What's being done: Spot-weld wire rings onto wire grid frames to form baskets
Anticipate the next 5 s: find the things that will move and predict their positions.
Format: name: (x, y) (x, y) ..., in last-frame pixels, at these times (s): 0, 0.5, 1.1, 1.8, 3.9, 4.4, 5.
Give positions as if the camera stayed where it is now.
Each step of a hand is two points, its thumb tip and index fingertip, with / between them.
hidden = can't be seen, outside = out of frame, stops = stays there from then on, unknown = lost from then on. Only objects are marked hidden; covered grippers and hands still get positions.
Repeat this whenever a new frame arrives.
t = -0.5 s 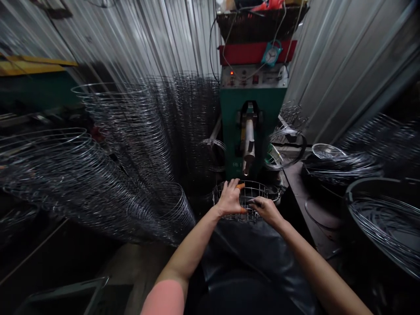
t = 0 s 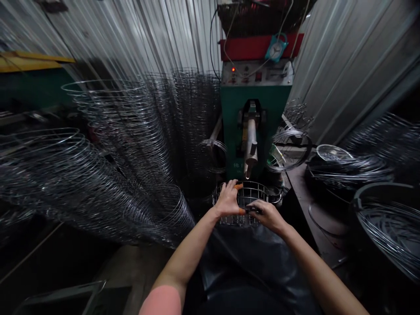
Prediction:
wire grid basket frame: (244, 204) (240, 199) (243, 196) (241, 182) hidden hidden (229, 221)
left hand: (246, 214)/(243, 185) (243, 208)/(242, 181) (244, 199)/(243, 177) (245, 186)/(239, 167) unknown
right hand: (250, 211)/(245, 208) (247, 204)/(244, 205) (248, 194)/(245, 195) (263, 208)/(263, 207) unknown

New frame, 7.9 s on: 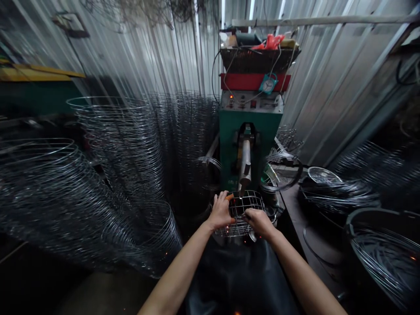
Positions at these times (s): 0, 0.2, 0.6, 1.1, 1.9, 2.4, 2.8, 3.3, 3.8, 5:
wire grid basket frame: (240, 215) (239, 217) (236, 208) (236, 203) (242, 215) (240, 213) (236, 216) (237, 228) (242, 220) (240, 214)
left hand: (236, 222)/(233, 195) (235, 222)/(232, 196) (235, 213)/(233, 189) (234, 203)/(232, 182) (236, 222)/(233, 195) (223, 233)/(214, 197) (225, 225)/(211, 202) (233, 236)/(229, 207) (238, 229)/(234, 202) (238, 220)/(234, 196)
right hand: (245, 217)/(243, 218) (244, 216)/(242, 217) (243, 208)/(241, 207) (249, 197)/(246, 195) (271, 263)/(269, 259) (283, 256)/(281, 251) (271, 258)/(270, 254) (240, 226)/(236, 225) (242, 226)/(238, 223) (243, 217)/(241, 218)

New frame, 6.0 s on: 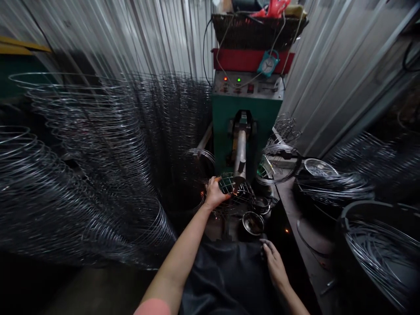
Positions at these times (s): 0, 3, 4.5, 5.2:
wire grid basket frame: (232, 192) (241, 208) (234, 219) (241, 237)
right hand: (263, 243)/(258, 240) outside (279, 274)/(275, 271) (253, 249)/(245, 246)

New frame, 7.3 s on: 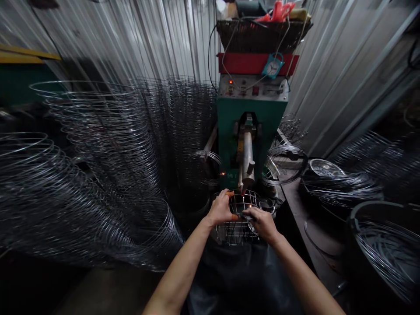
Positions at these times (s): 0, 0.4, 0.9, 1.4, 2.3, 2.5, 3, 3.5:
wire grid basket frame: (239, 216) (238, 208) (237, 199) (242, 215) (242, 215) (242, 215) (243, 215) (243, 230)
left hand: (239, 220)/(235, 194) (240, 209)/(234, 188) (238, 200)/(229, 181) (239, 212)/(233, 189) (237, 187)/(234, 189) (239, 189)/(233, 193) (232, 198)/(235, 198) (211, 236)/(216, 237)
right hand: (249, 217)/(242, 214) (247, 206)/(243, 203) (263, 230)/(261, 230) (263, 261)/(263, 267) (251, 190)/(249, 191) (246, 189)/(248, 194) (248, 188)/(251, 192) (248, 201)/(249, 201)

